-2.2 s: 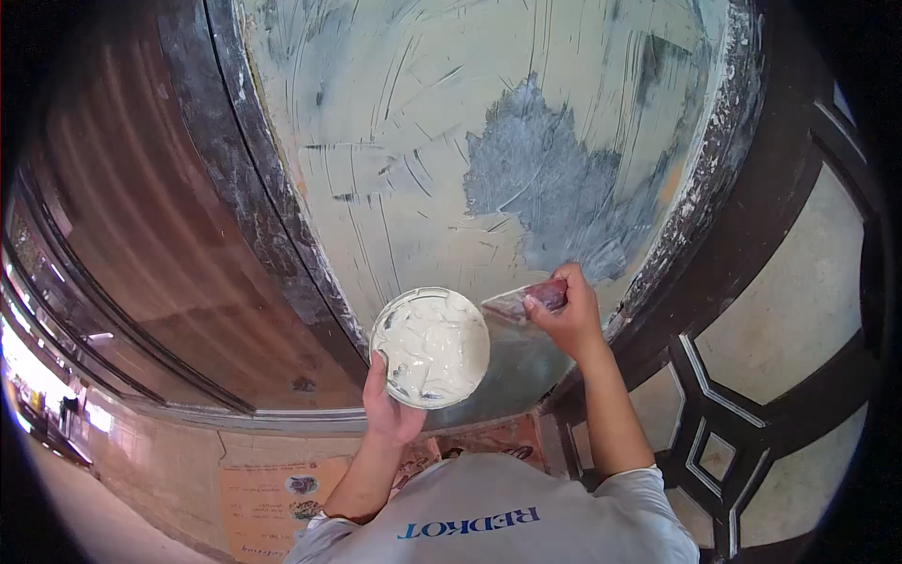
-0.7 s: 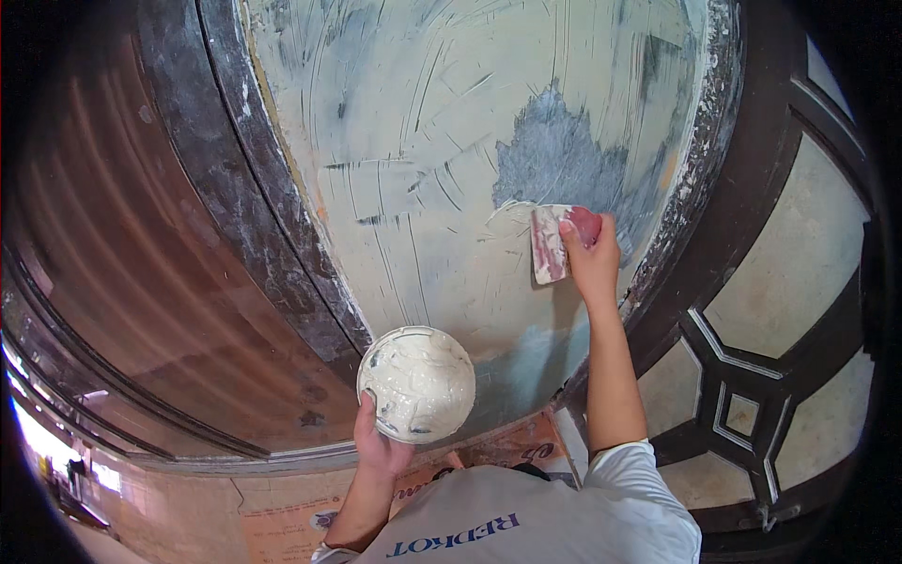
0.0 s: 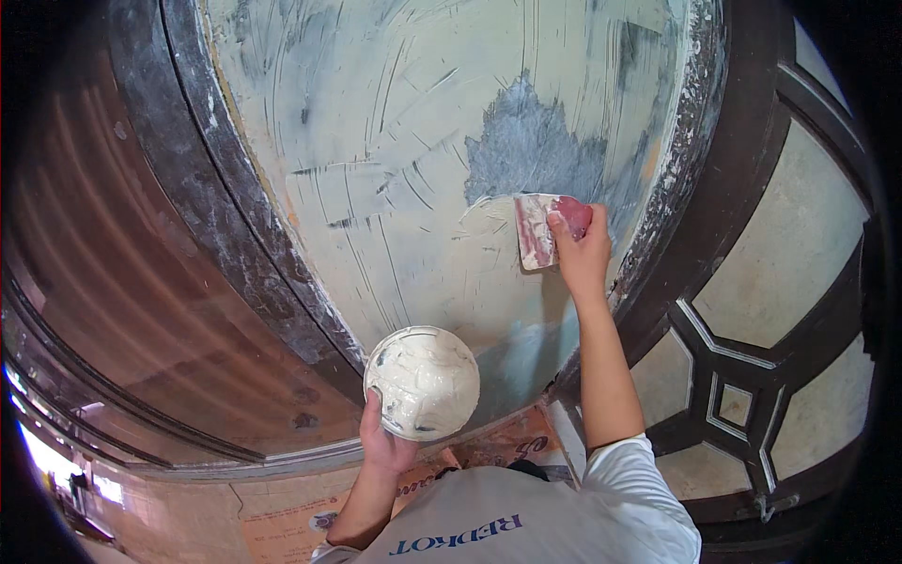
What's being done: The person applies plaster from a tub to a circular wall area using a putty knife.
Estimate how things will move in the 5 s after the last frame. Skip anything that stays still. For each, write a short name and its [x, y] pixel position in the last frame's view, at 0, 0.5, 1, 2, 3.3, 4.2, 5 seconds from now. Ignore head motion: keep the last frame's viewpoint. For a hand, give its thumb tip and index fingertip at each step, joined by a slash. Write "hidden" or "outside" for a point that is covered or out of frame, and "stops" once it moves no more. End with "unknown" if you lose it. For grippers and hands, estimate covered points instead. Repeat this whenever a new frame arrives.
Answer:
round tub lid with white plaster: [421, 384] [433, 372] [460, 370] [445, 373] [381, 400] [349, 406] [376, 397]
red putty knife: [547, 227] [571, 286] [533, 173] [501, 186] [433, 284] [428, 93] [661, 49]
left hand: [367, 389]/[398, 364] [378, 382]/[409, 354] [406, 381]/[435, 351] [391, 387]/[418, 356] [333, 426]/[352, 388] [301, 425]/[323, 389] [324, 412]/[349, 381]
right hand: [556, 214]/[580, 211] [576, 272]/[586, 270] [538, 171]/[563, 152] [509, 184]/[528, 160] [452, 284]/[467, 266] [442, 80]/[465, 53] [674, 36]/[676, 40]

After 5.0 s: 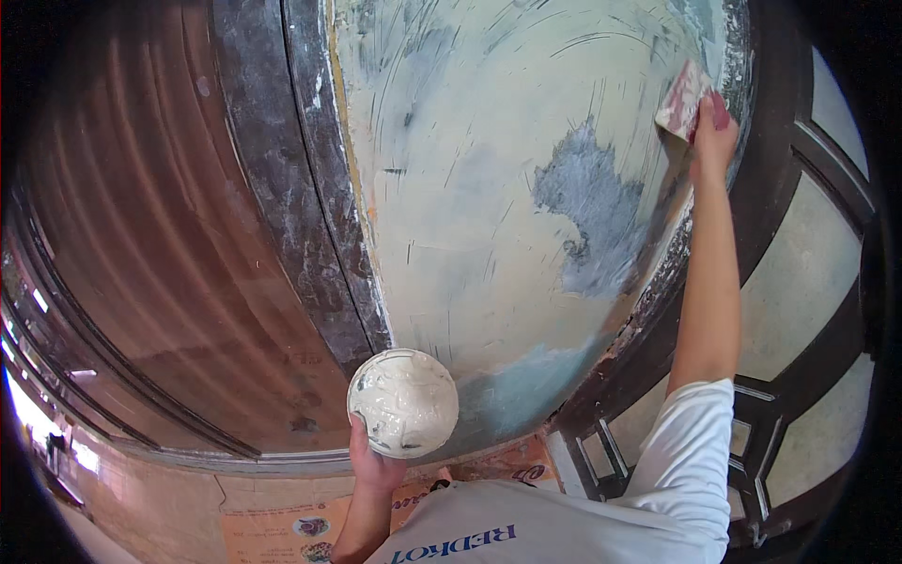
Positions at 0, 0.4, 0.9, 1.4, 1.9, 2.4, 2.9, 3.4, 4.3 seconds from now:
round tub lid with white plaster: [403, 403] [439, 394] [489, 374] [484, 396] [496, 413] [543, 413] [544, 411] [545, 416] [534, 408]
red putty knife: [689, 103] [582, 305] [581, 359] [594, 408] [588, 390] [609, 363] [593, 379] [596, 376] [613, 373]
left hand: [350, 413]/[377, 386] [385, 400]/[414, 377] [444, 392]/[464, 361] [477, 450]/[455, 408] [521, 449]/[498, 432] [515, 441]/[509, 414] [502, 420]/[517, 395] [503, 423]/[526, 397] [501, 429]/[505, 401]
right hand: [702, 93]/[703, 95] [592, 294]/[603, 281] [588, 350]/[588, 319] [603, 381]/[589, 380] [604, 362]/[588, 360] [618, 344]/[606, 325] [611, 388]/[607, 379] [609, 392]/[606, 383] [624, 359]/[621, 352]

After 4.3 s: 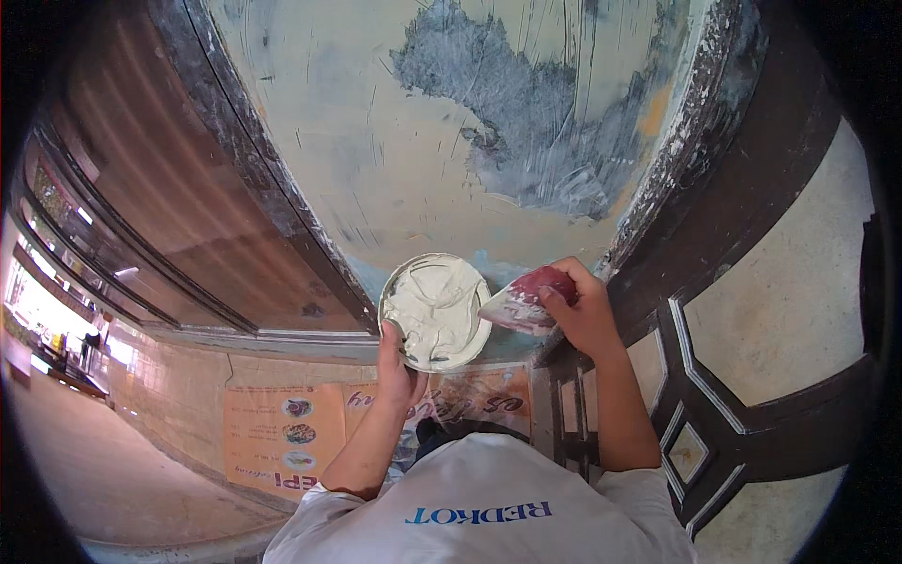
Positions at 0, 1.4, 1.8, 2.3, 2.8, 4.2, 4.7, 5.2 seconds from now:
round tub lid with white plaster: [435, 312] [406, 287] [407, 301] [388, 296] [399, 293] [409, 300] stops
red putty knife: [528, 300] [462, 244] [450, 253] [525, 207] [507, 175] [515, 183] [509, 171] [546, 162]
left hand: [382, 319]/[412, 296] [366, 276]/[389, 269] [364, 272]/[398, 277] [346, 274]/[379, 275] [352, 274]/[387, 274] [360, 284]/[394, 281] stops
right hand: [545, 288]/[546, 278] [473, 273]/[471, 255] [453, 272]/[464, 259] [529, 209]/[551, 205] [516, 180]/[536, 174] [525, 192]/[543, 185] [521, 175]/[538, 166] [539, 168]/[560, 162]

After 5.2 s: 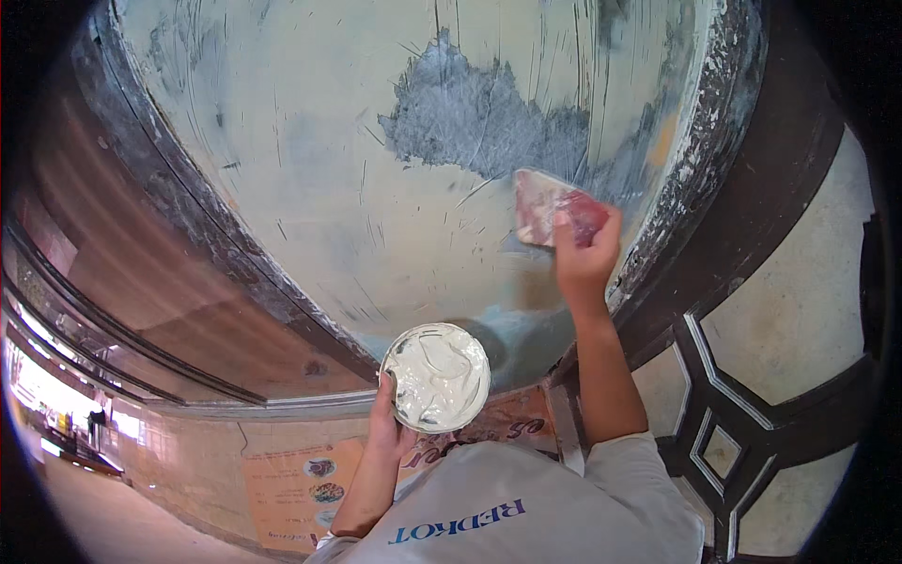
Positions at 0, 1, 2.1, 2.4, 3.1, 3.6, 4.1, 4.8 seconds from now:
round tub lid with white plaster: [434, 376] [454, 386] [463, 412] [463, 414] [469, 413] [466, 415] [440, 407] [388, 388]
red putty knife: [554, 210] [504, 213] [547, 244] [532, 254] [569, 245] [586, 242] [553, 279] [396, 410]
left hand: [381, 372]/[414, 358] [402, 386]/[431, 368] [412, 421]/[438, 398] [412, 424]/[437, 400] [419, 420]/[444, 397] [415, 421]/[441, 398] [387, 412]/[418, 390] [341, 394]/[373, 371]
right hand: [548, 219]/[568, 207] [518, 221]/[536, 199] [545, 253]/[558, 236] [548, 254]/[561, 238] [560, 259]/[576, 249] [576, 250]/[592, 241] [576, 285]/[584, 269] [425, 424]/[414, 416]

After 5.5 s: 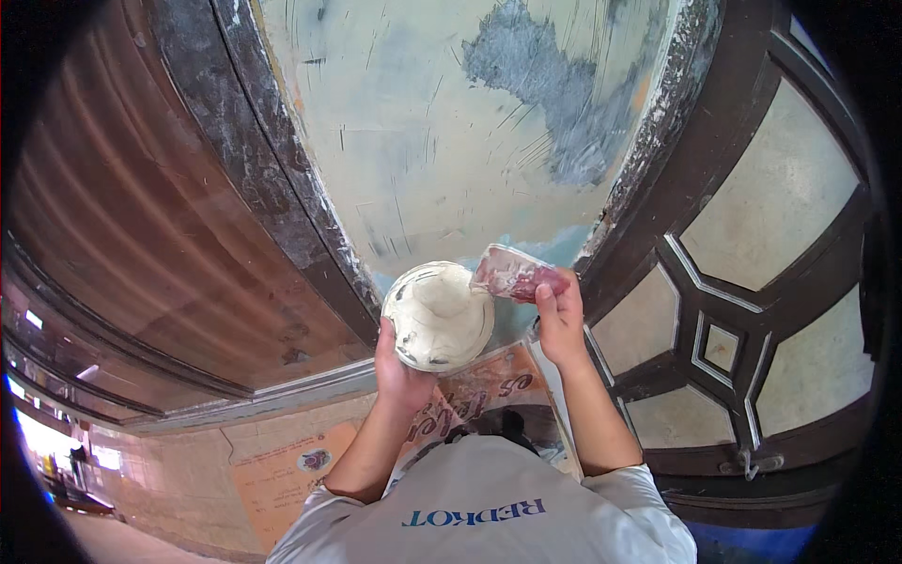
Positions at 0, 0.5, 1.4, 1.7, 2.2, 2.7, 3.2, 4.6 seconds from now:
round tub lid with white plaster: [438, 316] [389, 317] [406, 307] [415, 305] [431, 331] [420, 333] [394, 318] [380, 351]
red putty knife: [514, 275] [476, 329] [519, 285] [523, 285] [527, 281] [528, 282] [515, 292] [474, 340]
left hand: [382, 316]/[418, 297] [346, 319]/[377, 295] [341, 314]/[375, 292] [355, 317]/[387, 297] [368, 334]/[412, 307] [362, 331]/[407, 302] [320, 326]/[382, 283] [319, 329]/[353, 282]
right hand: [541, 287]/[535, 274] [500, 333]/[486, 329] [542, 294]/[534, 270] [545, 294]/[537, 270] [548, 290]/[542, 266] [552, 287]/[543, 263] [540, 293]/[527, 267] [507, 325]/[480, 305]

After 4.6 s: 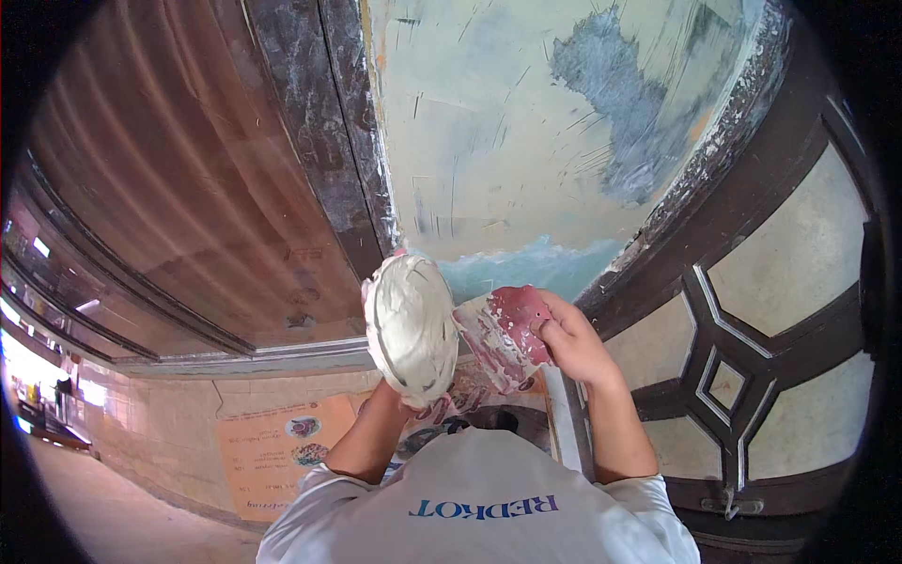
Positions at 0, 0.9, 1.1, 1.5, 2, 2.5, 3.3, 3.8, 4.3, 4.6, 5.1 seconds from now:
round tub lid with white plaster: [411, 330] [438, 345] [453, 355] [448, 353] [438, 357] [430, 341] [451, 336] [522, 313] [534, 285] [550, 281] [568, 288]
red putty knife: [506, 334] [503, 299] [496, 306] [478, 320] [505, 300] [525, 311] [521, 279] [582, 242] [606, 230] [600, 207] [594, 206]
left hand: [351, 297]/[395, 254] [375, 339]/[433, 291] [387, 345]/[454, 302] [374, 329]/[443, 307] [366, 328]/[441, 307] [360, 340]/[430, 296] [396, 363]/[444, 287] [469, 320]/[509, 269] [491, 283]/[526, 246] [511, 281]/[540, 244] [531, 285]/[556, 250]
right hand: [541, 324]/[518, 299] [535, 305]/[525, 279] [530, 320]/[524, 297] [512, 343]/[495, 326] [524, 330]/[522, 321] [544, 315]/[554, 298] [536, 312]/[542, 289] [582, 261]/[600, 247] [608, 230]/[618, 227] [605, 206]/[617, 205] [603, 211]/[612, 207]

